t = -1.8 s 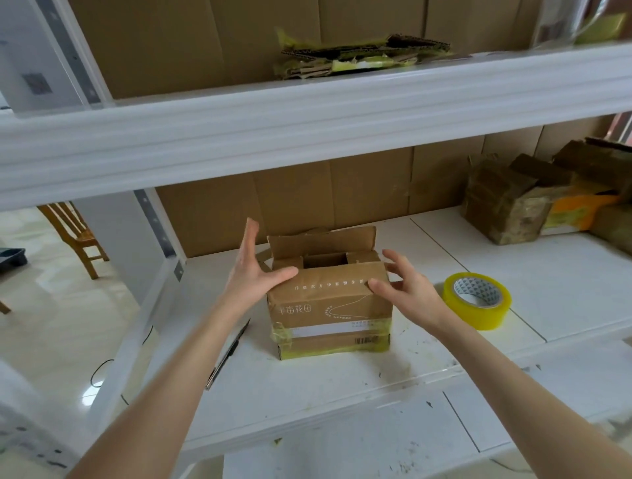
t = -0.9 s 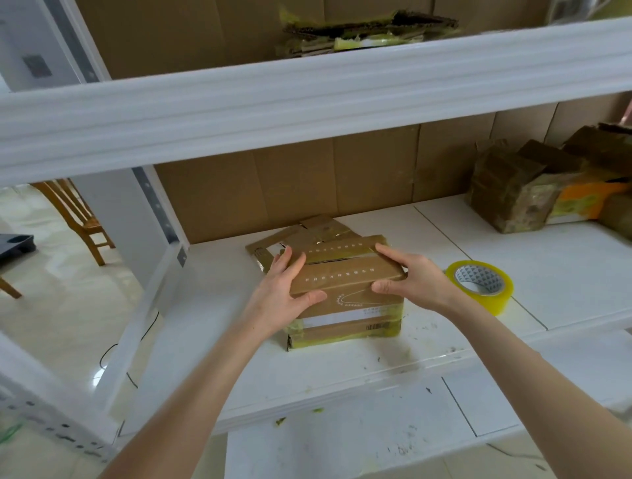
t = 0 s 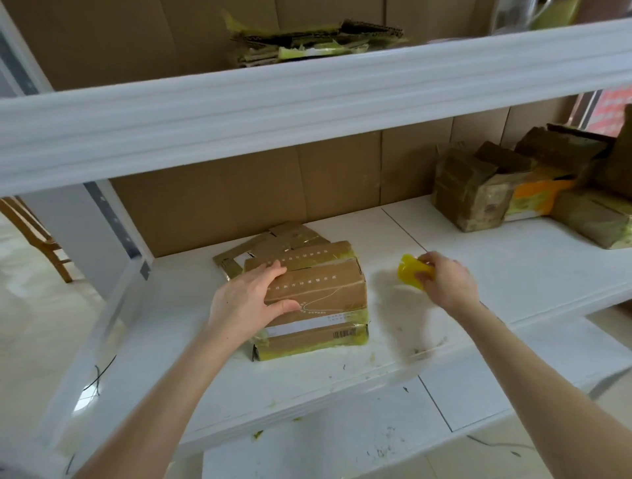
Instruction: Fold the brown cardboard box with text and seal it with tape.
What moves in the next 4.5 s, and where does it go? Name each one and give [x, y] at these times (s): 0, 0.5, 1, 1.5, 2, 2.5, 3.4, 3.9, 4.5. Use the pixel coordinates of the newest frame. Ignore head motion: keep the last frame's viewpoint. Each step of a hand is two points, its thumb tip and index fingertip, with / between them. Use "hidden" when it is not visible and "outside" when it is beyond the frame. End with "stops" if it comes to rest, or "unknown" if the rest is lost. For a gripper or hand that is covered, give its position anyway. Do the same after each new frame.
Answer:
yellow tape roll: [417, 273] [326, 244] [298, 242] [284, 243] [280, 249] [281, 246] [349, 236] [355, 231] [406, 249]
left hand: [302, 303]/[288, 258] [278, 269]/[281, 263] [255, 248]/[259, 263] [225, 268]/[229, 281] [236, 300]/[240, 310] [289, 280]/[259, 247] [317, 303]/[295, 258] [327, 305]/[304, 255] [358, 304]/[328, 248]
right hand: [420, 272]/[420, 257] [297, 213]/[303, 219] [296, 244]/[306, 214] [266, 240]/[267, 207] [261, 245]/[273, 217] [267, 244]/[279, 211] [340, 236]/[348, 202] [366, 233]/[368, 203] [407, 246]/[410, 223]

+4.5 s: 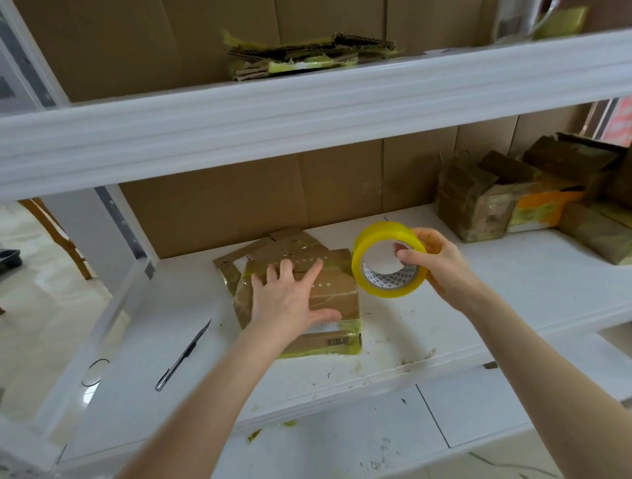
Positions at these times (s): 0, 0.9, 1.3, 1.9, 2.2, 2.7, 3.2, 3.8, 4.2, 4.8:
brown cardboard box with white text: [301, 304] [293, 298] stops
yellow tape roll: [389, 260] [416, 301] [413, 315] [404, 327] [380, 324] [381, 322] [409, 323] [420, 325] [418, 326] [413, 329]
slim metal utility knife: [184, 355] [184, 355] [184, 355] [184, 355] [184, 355] [183, 336] [342, 276] hidden hidden hidden
left hand: [342, 313]/[317, 256] [351, 299]/[337, 254] [346, 300]/[340, 257] [346, 306]/[331, 258] [228, 308]/[224, 300] [179, 341]/[178, 342] [330, 279]/[334, 268] [331, 291]/[343, 278] [327, 295]/[341, 293] [330, 299]/[339, 295]
right hand: [394, 257]/[399, 234] [419, 298]/[407, 265] [398, 282]/[399, 290] [372, 291]/[382, 280] [363, 284]/[373, 280] [366, 285]/[377, 282] [378, 281]/[378, 283] [384, 280]/[380, 285] [386, 282]/[378, 292] [385, 282]/[375, 288]

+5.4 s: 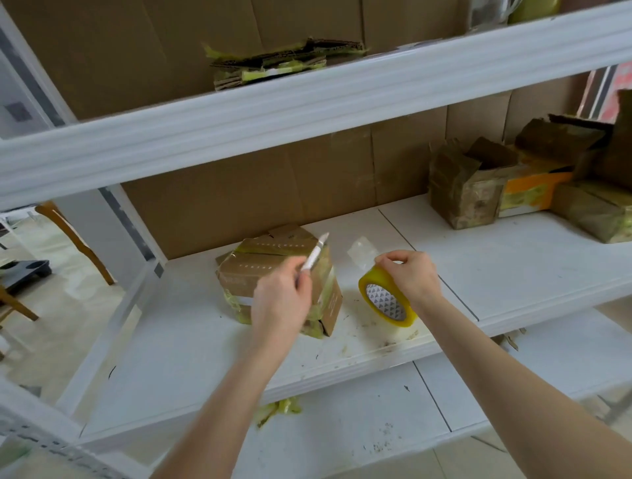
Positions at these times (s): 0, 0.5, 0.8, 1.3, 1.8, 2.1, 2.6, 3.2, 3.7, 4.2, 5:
brown cardboard box with white text: [278, 284] [278, 284] [278, 284] [278, 284] [278, 284] [278, 284] [278, 289] [304, 292] [293, 284] stops
yellow tape roll: [387, 295] [354, 297] [353, 292] [375, 289] [375, 276] [390, 288] [386, 297] [386, 297] [386, 297] [390, 300] [354, 269]
slim metal utility knife: [313, 256] [184, 318] [181, 347] stops
left hand: [303, 268]/[306, 256] [179, 330]/[181, 329] [204, 277]/[206, 270] [355, 248]/[356, 237] [357, 243]/[352, 249] [284, 236]/[284, 240] [246, 257]/[227, 251] [289, 258]/[251, 241] [295, 287]/[290, 258] [295, 288]/[287, 255] [330, 242]/[330, 250]
right hand: [378, 255]/[376, 260] [356, 258]/[356, 265] [360, 256]/[356, 259] [378, 249]/[378, 251] [370, 251]/[369, 243] [373, 289]/[368, 281] [302, 255]/[321, 239] [312, 301]/[330, 256] [301, 284]/[303, 260] [375, 319]/[382, 296] [340, 258]/[357, 267]

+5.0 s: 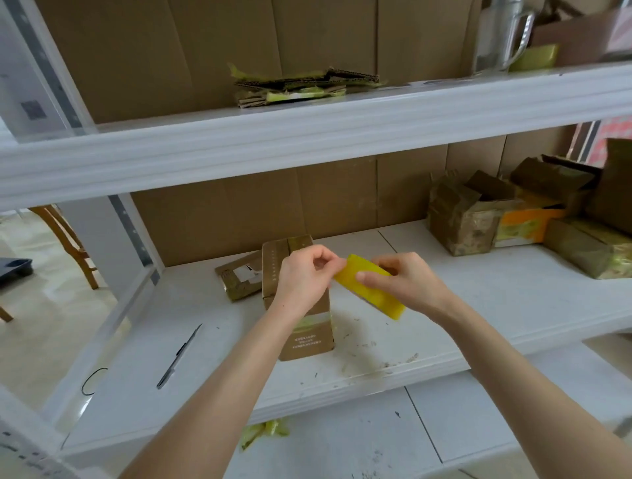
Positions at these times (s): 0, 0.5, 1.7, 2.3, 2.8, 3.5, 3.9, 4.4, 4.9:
brown cardboard box with white text: [298, 299] [298, 299] [298, 299] [298, 299] [298, 299] [284, 299] [282, 297] [287, 294] [287, 292]
yellow tape roll: [370, 286] [362, 290] [369, 299] [352, 286] [341, 300] [350, 308] [350, 307] [343, 308] [343, 311]
slim metal utility knife: [179, 357] [179, 357] [179, 357] [179, 357] [179, 357] [179, 357] [179, 357] [184, 341] [290, 268]
left hand: [342, 259]/[341, 267] [278, 259]/[281, 267] [220, 297]/[224, 301] [236, 300]/[239, 302] [257, 294]/[246, 282] [264, 317]/[276, 289] [261, 317]/[273, 289] [182, 358]/[176, 356] [281, 286]/[280, 277]
right hand: [352, 275]/[366, 285] [357, 287]/[373, 294] [354, 278]/[356, 278] [340, 274]/[346, 275] [326, 284]/[333, 277] [343, 299]/[345, 285] [337, 293]/[334, 284] [338, 285]/[336, 282] [336, 283]/[337, 281]

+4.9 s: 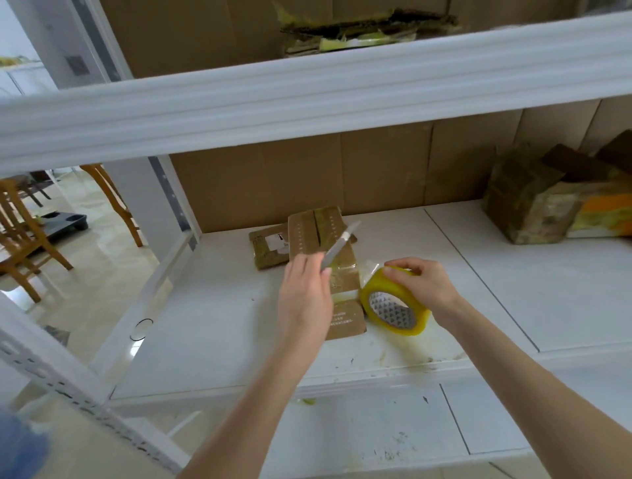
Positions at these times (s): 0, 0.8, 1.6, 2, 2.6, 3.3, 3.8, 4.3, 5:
yellow tape roll: [394, 301] [383, 303] [390, 312] [389, 308] [406, 314] [410, 323] [405, 296] [401, 300] [419, 302]
slim metal utility knife: [336, 249] [341, 242] [348, 268] [345, 265] [357, 293] [293, 280] [257, 273] [222, 316] [222, 316]
left hand: [324, 267]/[323, 257] [324, 254]/[321, 244] [328, 276]/[329, 270] [326, 273]/[328, 264] [341, 311]/[348, 282] [332, 313]/[348, 301] [243, 286]/[245, 281] [299, 257]/[303, 252] [404, 270]/[407, 266]
right hand: [383, 267]/[383, 264] [364, 274]/[365, 269] [374, 295]/[382, 285] [375, 285]/[378, 287] [386, 281]/[381, 286] [401, 283]/[390, 289] [403, 253]/[401, 261] [398, 260]/[395, 265] [411, 273]/[419, 253]

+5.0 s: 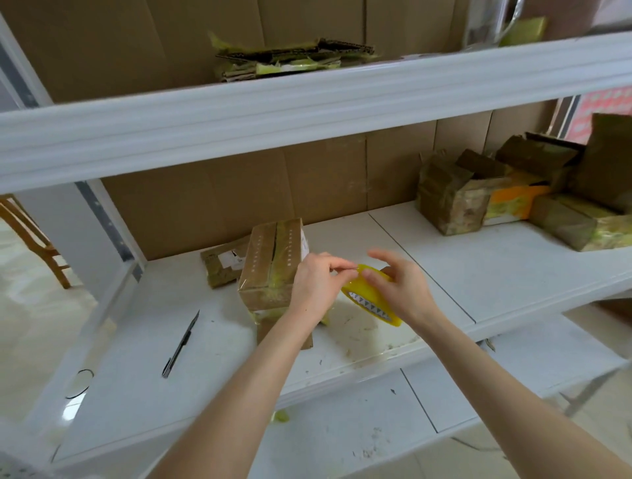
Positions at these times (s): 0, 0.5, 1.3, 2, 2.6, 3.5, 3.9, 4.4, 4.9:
brown cardboard box with white text: [276, 278] [276, 278] [278, 279] [296, 295] [292, 296] [291, 293] [296, 290] [304, 287] [289, 304]
yellow tape roll: [372, 294] [395, 285] [403, 305] stops
left hand: [355, 268]/[358, 264] [313, 266]/[307, 274] [278, 295]/[243, 271] [269, 287]/[254, 270] [266, 283]/[248, 272] [274, 319]/[251, 259] [251, 288]/[254, 247] [308, 265]/[290, 248] [281, 319]/[280, 281]
right hand: [362, 269]/[367, 251] [373, 290]/[372, 276] [284, 298]/[305, 266] [321, 284]/[317, 271] [301, 291]/[317, 260] [318, 262]/[342, 243] [324, 243]/[326, 252] [312, 274]/[324, 255] [301, 294]/[313, 267]

